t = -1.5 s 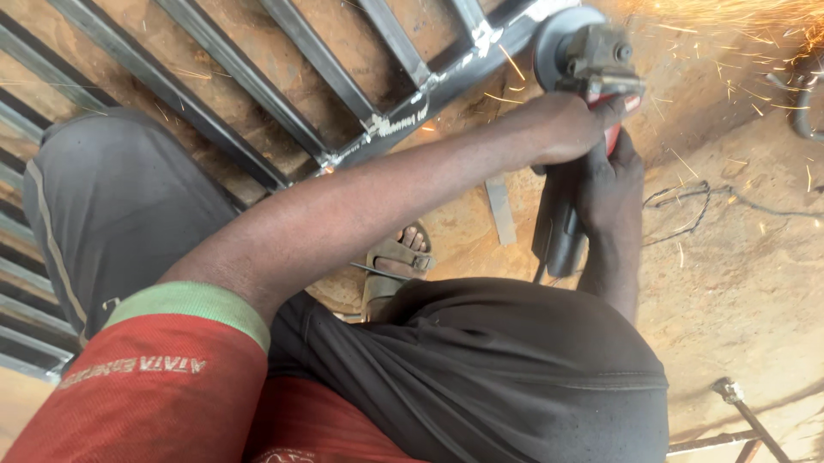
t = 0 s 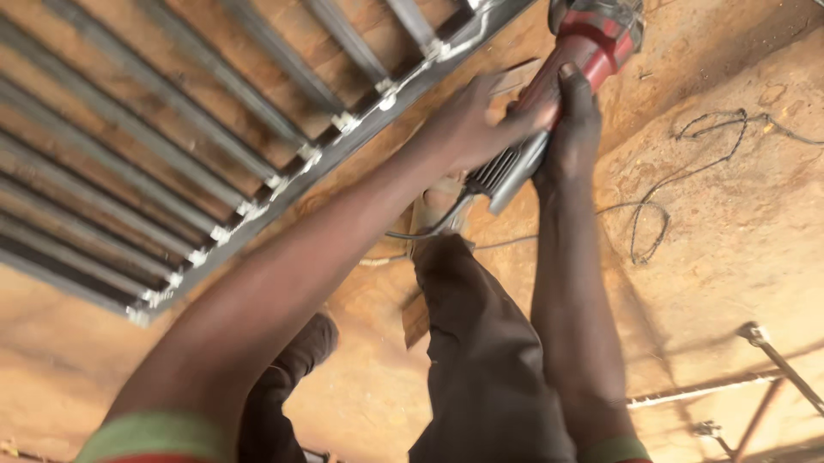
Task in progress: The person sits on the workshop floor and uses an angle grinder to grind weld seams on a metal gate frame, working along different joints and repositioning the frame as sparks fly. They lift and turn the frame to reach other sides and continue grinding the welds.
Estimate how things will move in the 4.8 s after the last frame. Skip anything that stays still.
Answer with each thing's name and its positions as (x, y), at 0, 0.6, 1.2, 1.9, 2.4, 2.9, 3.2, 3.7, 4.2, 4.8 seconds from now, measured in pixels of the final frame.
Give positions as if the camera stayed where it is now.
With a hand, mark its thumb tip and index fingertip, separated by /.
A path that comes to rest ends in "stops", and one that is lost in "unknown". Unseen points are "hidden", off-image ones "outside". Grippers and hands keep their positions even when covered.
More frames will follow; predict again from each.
red and black corded angle grinder: (561, 90) (581, 194) (612, 41) (624, 30) (622, 30) (636, 22) (636, 15) (657, 26) outside outside
left hand: (552, 116)/(505, 62) (595, 359)/(496, 314) (645, 103)/(563, 58) (672, 78)/(590, 43) (671, 70)/(588, 40) (685, 66)/(602, 37) (677, 59)/(599, 33) (765, 120)/(649, 101) outside outside
right hand: (570, 73)/(556, 73) (639, 171)/(548, 191) (644, 20)/(585, 32) (641, 12)/(584, 37) (643, 5)/(584, 30) outside/(592, 23) outside/(591, 7) outside/(611, 68) outside/(756, 3) outside

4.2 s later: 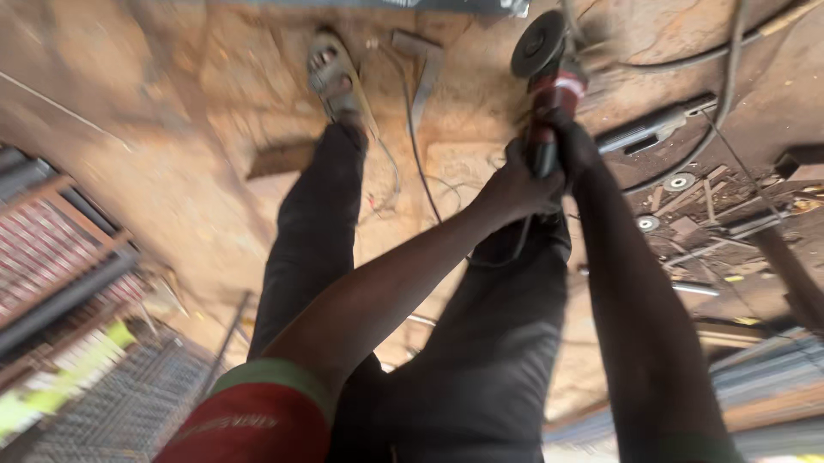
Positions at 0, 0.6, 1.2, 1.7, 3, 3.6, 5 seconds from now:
red and black corded angle grinder: (552, 98) (567, 80) (567, 79) (567, 80) (565, 77) (586, 130) hidden
left hand: (566, 186)/(546, 136) (577, 109)/(561, 114) (575, 107)/(562, 113) (576, 107)/(553, 113) (576, 102)/(549, 101) (579, 203)/(527, 189) (400, 371)/(391, 364)
right hand: (542, 105)/(532, 116) (559, 85)/(554, 95) (559, 86)/(565, 94) (559, 87)/(560, 100) (558, 81)/(553, 95) (569, 149)/(559, 150) unknown

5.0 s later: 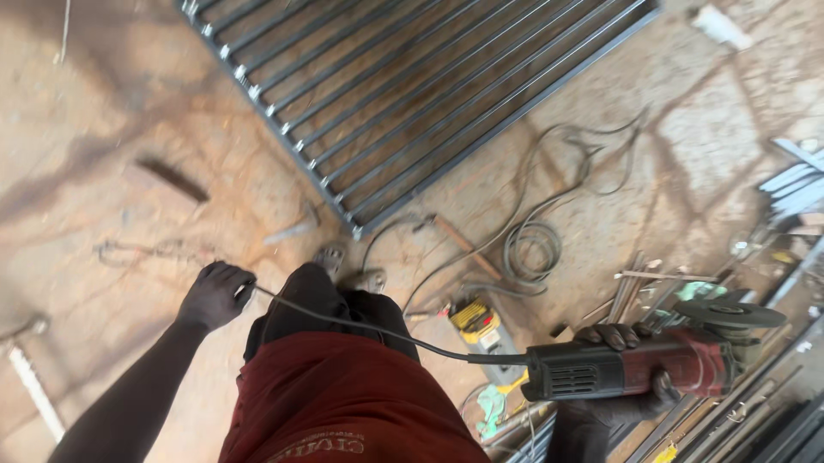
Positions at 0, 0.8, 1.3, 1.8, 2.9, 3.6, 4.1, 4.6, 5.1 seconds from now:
red and black corded angle grinder: (659, 364) (687, 206) (776, 104) outside (704, 31) (639, 23) (639, 27) stops
left hand: (249, 286)/(250, 279) (323, 141)/(320, 130) unknown
right hand: (661, 380)/(642, 341) (716, 210)/(698, 190) (787, 101)/(757, 92) outside (705, 21)/(694, 28) (643, 10)/(636, 21) (644, 16)/(635, 27) (642, 18)/(635, 31) (641, 19)/(634, 34)

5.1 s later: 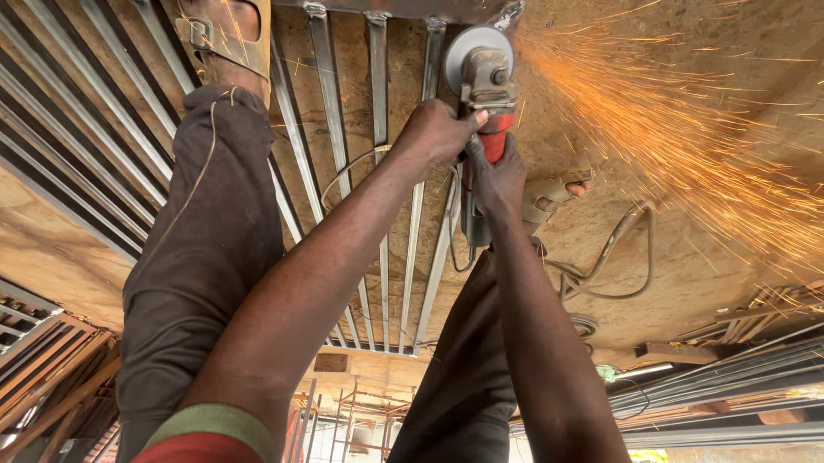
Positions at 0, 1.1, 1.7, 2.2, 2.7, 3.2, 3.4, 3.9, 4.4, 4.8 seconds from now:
red and black corded angle grinder: (487, 131) (498, 129) (502, 126) (506, 118) (503, 113) (499, 135) (502, 128) (521, 126) (586, 94) (595, 93)
left hand: (487, 114)/(464, 140) (497, 110)/(474, 133) (499, 105)/(482, 125) (504, 103)/(480, 122) (498, 97)/(482, 111) (496, 119)/(464, 149) (496, 111)/(469, 141) (525, 95)/(498, 107) (629, 91)/(573, 121) (640, 82)/(570, 124)
right hand: (466, 126)/(488, 123) (479, 126)/(494, 119) (479, 123)/(498, 124) (484, 120)/(505, 118) (480, 124)/(497, 133) (483, 138)/(497, 149) (485, 133)/(501, 142) (541, 104)/(517, 108) (613, 36)/(553, 65) (600, 17)/(552, 42)

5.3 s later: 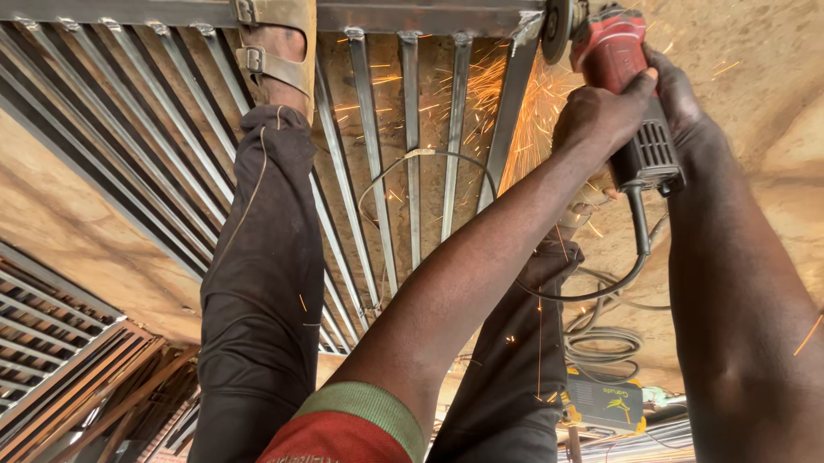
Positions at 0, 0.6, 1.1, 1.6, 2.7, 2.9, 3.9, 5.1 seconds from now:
red and black corded angle grinder: (621, 77) (690, 52) outside outside (569, 114) (562, 109) (549, 117) (531, 104)
left hand: (659, 63)/(609, 112) (719, 21)/(722, 74) outside outside (606, 111)/(550, 116) (600, 110)/(537, 107) (590, 112)/(527, 114) (558, 114)/(492, 103)
right hand: (622, 1)/(573, 30) outside/(642, 51) outside outside/(622, 30) (539, 148)/(582, 116) (535, 145)/(576, 115) (530, 148)/(562, 125) (519, 129)/(541, 120)

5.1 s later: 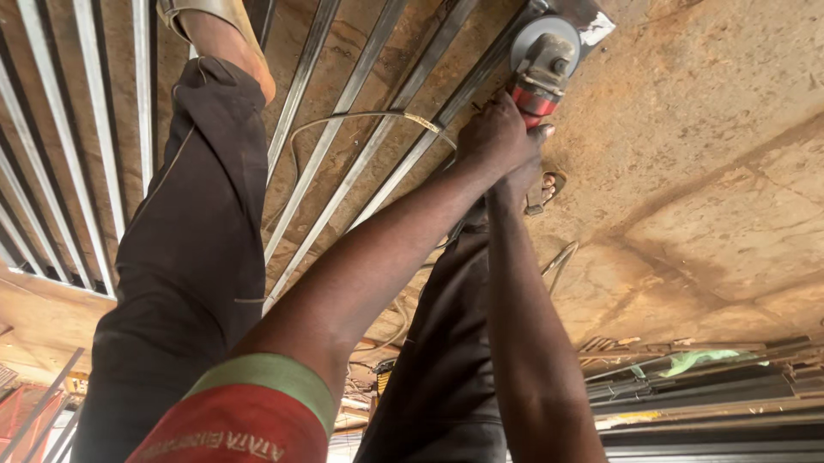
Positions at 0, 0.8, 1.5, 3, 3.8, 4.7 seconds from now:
red and black corded angle grinder: (529, 109) (537, 100) (517, 81) (515, 63) (486, 36) (487, 25)
left hand: (561, 128)/(501, 89) (567, 118)/(512, 60) (546, 96)/(483, 54) (530, 84)/(476, 16) (510, 53)/(449, 18) (507, 47)/(445, 4)
right hand: (502, 127)/(518, 129) (515, 112)/(529, 118) (496, 104)/(517, 106) (485, 85)/(497, 98) (463, 60)/(484, 59) (437, 71)/(481, 64)

